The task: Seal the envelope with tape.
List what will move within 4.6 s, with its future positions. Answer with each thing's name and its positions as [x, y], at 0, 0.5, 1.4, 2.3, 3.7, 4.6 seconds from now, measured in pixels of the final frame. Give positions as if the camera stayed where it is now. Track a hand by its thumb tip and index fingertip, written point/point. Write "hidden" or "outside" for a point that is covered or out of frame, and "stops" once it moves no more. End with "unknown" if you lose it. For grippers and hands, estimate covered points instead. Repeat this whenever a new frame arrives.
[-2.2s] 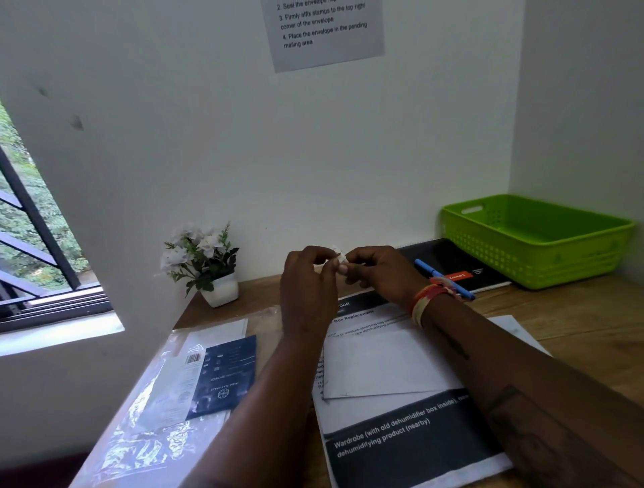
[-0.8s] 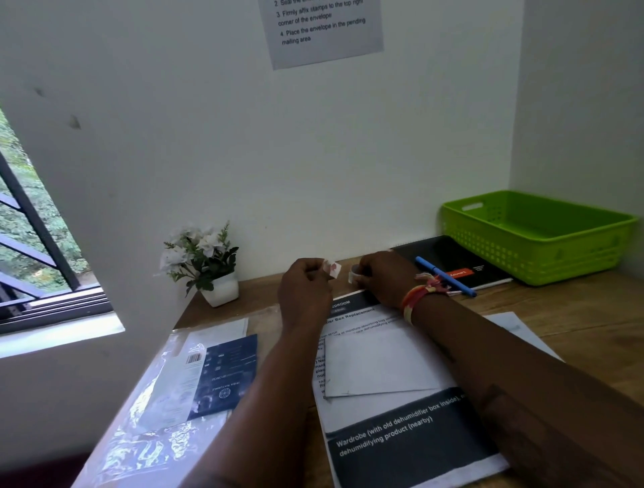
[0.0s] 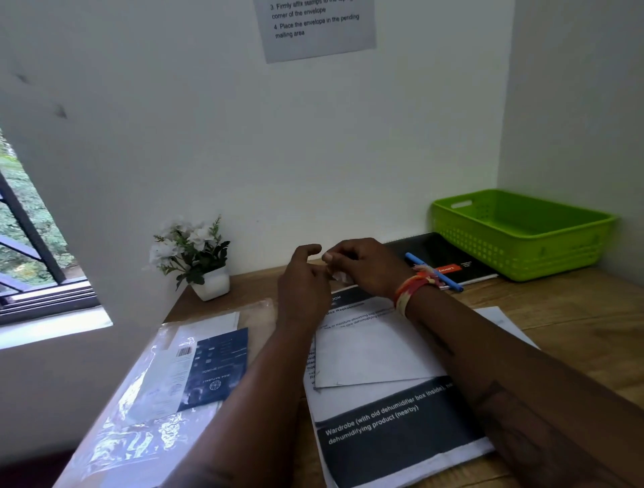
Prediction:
small postage stamp: [327, 262] [338, 265] [475, 291] [469, 310] [494, 320] [492, 320]
white envelope: [377, 351] [377, 351] [377, 351] [377, 351] [463, 346] [464, 345]
left hand: [319, 272]/[321, 248] [332, 268]/[317, 247] [474, 294]/[462, 311] [464, 299]/[466, 279] [482, 331]/[476, 314] [482, 331]/[488, 311]
right hand: [327, 253]/[327, 266] [336, 254]/[335, 260] [476, 289]/[474, 289] [471, 307]/[469, 304] [490, 318]/[496, 315] [486, 311]/[509, 309]

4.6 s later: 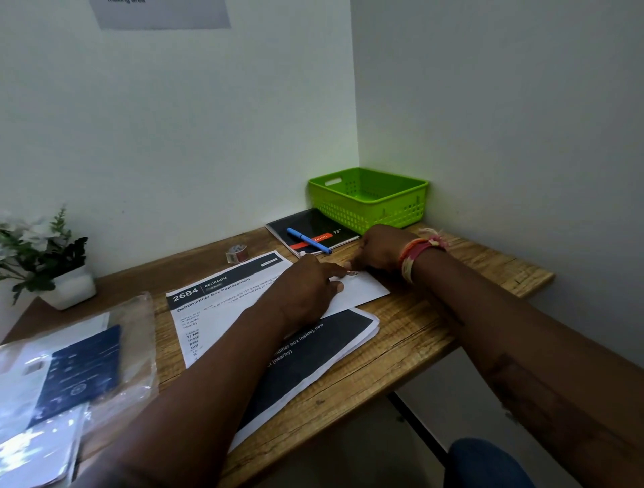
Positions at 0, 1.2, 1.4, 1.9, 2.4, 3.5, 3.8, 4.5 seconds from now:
small postage stamp: [351, 272] hidden hidden hidden hidden [373, 247] [376, 236] [389, 228]
white envelope: [332, 296] [333, 294] [334, 294] [332, 296] [332, 295] [325, 271] [313, 264] [326, 260]
left hand: [341, 280]/[347, 265] [328, 284]/[353, 265] [327, 286]/[349, 262] [326, 285]/[348, 263] [323, 287]/[348, 266] [278, 245]/[270, 234] [229, 252]/[235, 256] [242, 256]/[237, 280]
right hand: [345, 264]/[363, 261] [345, 262]/[362, 253] [348, 266]/[366, 265] [348, 265]/[365, 262] [347, 265]/[366, 264] [367, 250]/[363, 247] [380, 232]/[370, 236] [392, 221]/[382, 227]

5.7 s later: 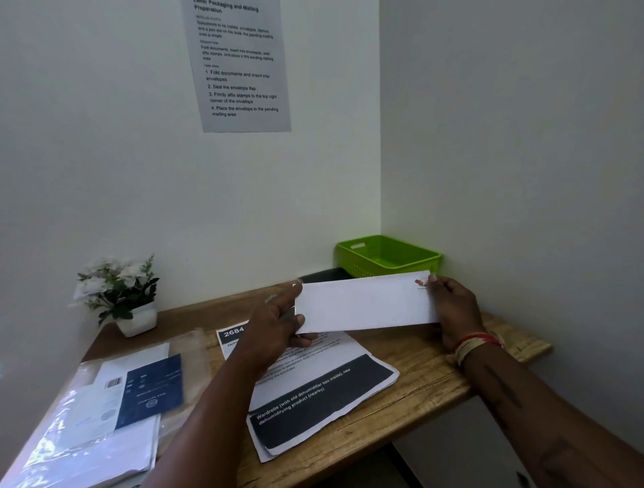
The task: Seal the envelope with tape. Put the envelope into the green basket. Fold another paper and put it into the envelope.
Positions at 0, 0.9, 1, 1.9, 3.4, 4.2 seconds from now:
white envelope: [366, 303] [422, 244] [418, 246] [414, 261] stops
printed sheet with dark bands: [307, 374] [307, 374] [307, 374] [307, 367] [323, 323] [351, 367]
left hand: [302, 317]/[300, 284] [357, 266]/[364, 264] [373, 265]/[378, 264] [293, 332]/[302, 332] [378, 365]/[360, 308] [366, 357]/[352, 357]
right hand: [430, 276]/[423, 281] [454, 253]/[453, 255] [442, 251]/[444, 254] [313, 322]/[343, 325] [363, 347]/[357, 334] [402, 338]/[389, 328]

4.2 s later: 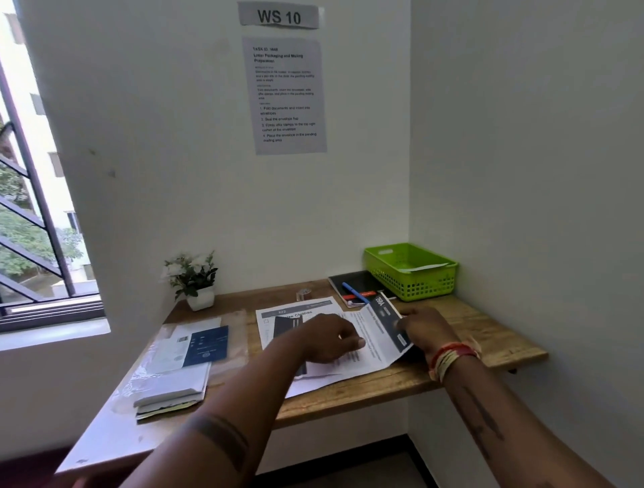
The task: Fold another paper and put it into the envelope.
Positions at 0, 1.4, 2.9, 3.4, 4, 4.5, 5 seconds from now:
printed sheet with dark bands: [347, 344] [327, 346] [328, 344] [329, 345] [327, 346] [330, 345] [332, 342]
left hand: [363, 341]/[356, 341] [356, 328]/[356, 318] [355, 328]/[355, 318] [356, 328]/[355, 318] [355, 328]/[351, 308] [345, 328]/[353, 317] [336, 329]/[346, 316]
right hand: [399, 330]/[389, 321] [353, 313]/[370, 308] [377, 350]/[371, 329] [364, 316]/[358, 313] [352, 308]/[359, 316] [355, 305]/[354, 296] [354, 317]/[357, 297]

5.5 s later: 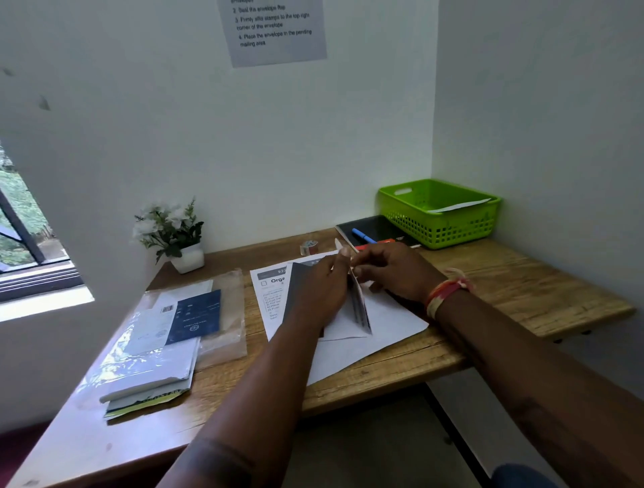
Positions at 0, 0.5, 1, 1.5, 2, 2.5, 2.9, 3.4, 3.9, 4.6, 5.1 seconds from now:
printed sheet with dark bands: [334, 299] [335, 303] [338, 303] [337, 304] [338, 302] [341, 303] [341, 305] [337, 301] [336, 296] [319, 295] [306, 302]
left hand: [343, 250]/[352, 264] [334, 281]/[338, 266] [337, 294]/[347, 272] [337, 295]/[348, 271] [338, 296]/[347, 271] [338, 296]/[347, 270] [338, 289]/[345, 273] [328, 290]/[335, 280] [307, 285]/[313, 288] [308, 284]/[299, 276] [286, 271]/[277, 249]
right hand: [359, 270]/[353, 265] [354, 294]/[349, 284] [351, 278]/[370, 278] [358, 313]/[372, 293] [367, 296]/[353, 291] [369, 267]/[349, 263] [339, 264]/[347, 264] [357, 248]/[357, 246] [356, 273]/[357, 246] [333, 252]/[326, 239] [320, 302]/[313, 289]

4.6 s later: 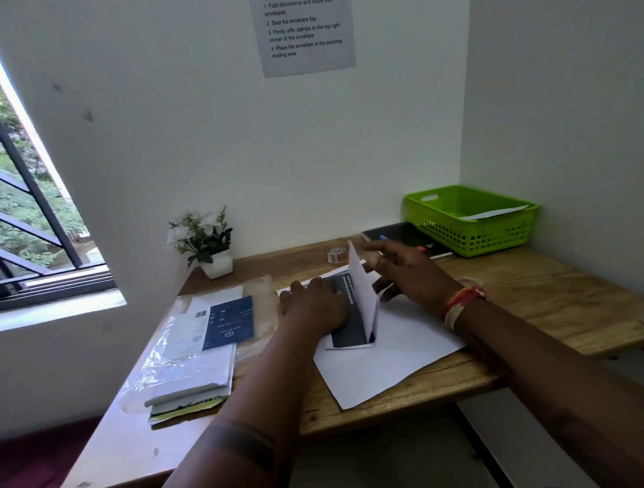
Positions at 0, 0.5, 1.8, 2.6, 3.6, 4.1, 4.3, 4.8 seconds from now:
printed sheet with dark bands: [354, 304] [336, 311] [339, 325] [342, 324] [337, 321] [318, 337] [304, 388] [304, 388]
white envelope: [193, 371] [193, 371] [193, 371] [193, 371] [193, 371] [193, 371] [191, 376] [184, 388]
left hand: [340, 292]/[329, 284] [317, 278]/[307, 256] [329, 292]/[346, 279] [337, 296]/[341, 278] [338, 295]/[331, 276] [314, 281]/[317, 272] [243, 315]/[249, 305] [163, 393]/[177, 379]
right hand: [368, 260]/[360, 247] [355, 311]/[347, 297] [354, 309]/[374, 303] [376, 291]/[350, 288] [354, 322]/[354, 275] [321, 320]/[320, 283] [261, 345]/[258, 305] [170, 400]/[182, 385]

